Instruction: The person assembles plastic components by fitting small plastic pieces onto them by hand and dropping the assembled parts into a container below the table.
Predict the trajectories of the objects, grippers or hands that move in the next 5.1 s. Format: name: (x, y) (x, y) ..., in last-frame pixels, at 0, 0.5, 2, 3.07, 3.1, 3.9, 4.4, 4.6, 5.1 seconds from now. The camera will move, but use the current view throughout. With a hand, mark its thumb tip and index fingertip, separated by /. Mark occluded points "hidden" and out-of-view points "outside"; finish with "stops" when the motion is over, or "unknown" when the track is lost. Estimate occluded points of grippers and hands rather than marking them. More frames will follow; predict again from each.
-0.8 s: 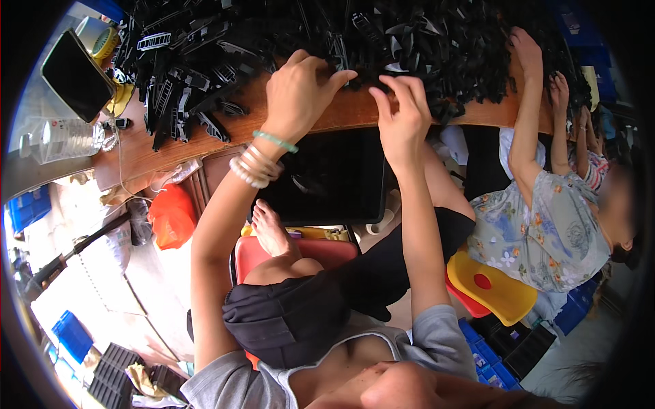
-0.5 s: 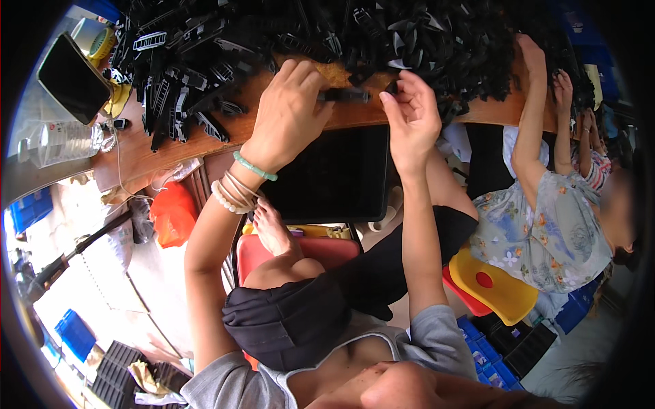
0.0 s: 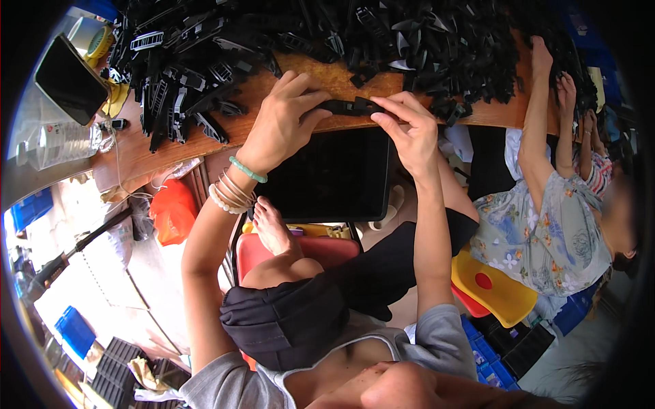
long black plastic component: (343, 106) (342, 107) (332, 99) hidden hidden hidden hidden hidden hidden
small black plastic piece: (363, 104) (360, 109) (349, 99) hidden hidden hidden hidden hidden hidden
small black plastic piece: hidden hidden hidden hidden hidden (381, 87) (354, 111) (355, 111) hidden
left hand: (325, 114)/(327, 96) (326, 114)/(331, 96) (311, 104)/(313, 86) (334, 95)/(328, 67) (342, 83)/(334, 58) (328, 111)/(340, 88) (312, 112)/(318, 94) (314, 113)/(320, 95) (320, 92)/(325, 72)
right hand: (374, 115)/(374, 100) (371, 118)/(371, 102) (357, 107)/(354, 87) (372, 104)/(368, 88) (386, 95)/(383, 78) (370, 88)/(377, 73) (360, 122)/(366, 106) (361, 122)/(366, 105) (346, 89)/(365, 71)

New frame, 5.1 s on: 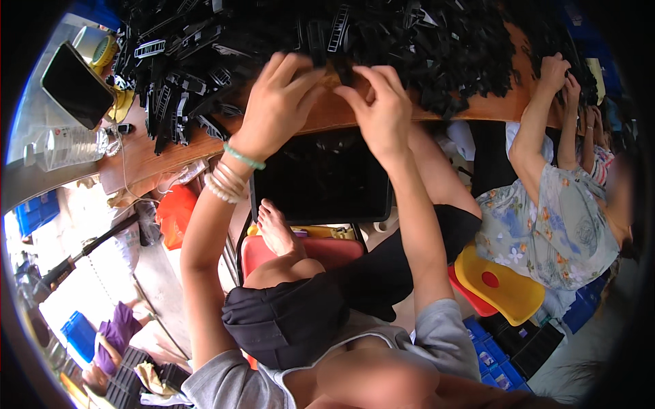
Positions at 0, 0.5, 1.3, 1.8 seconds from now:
long black plastic component: (305, 70) (313, 102) (320, 112) (326, 114)
small black plastic piece: (344, 73) (373, 81) (355, 102) (341, 113)
left hand: (314, 93)/(318, 73) (314, 110)/(315, 90) (309, 120)/(310, 100) (311, 121)/(312, 104)
right hand: (339, 89)/(356, 71) (371, 91)/(373, 66) (349, 117)/(353, 94) (348, 121)/(348, 100)

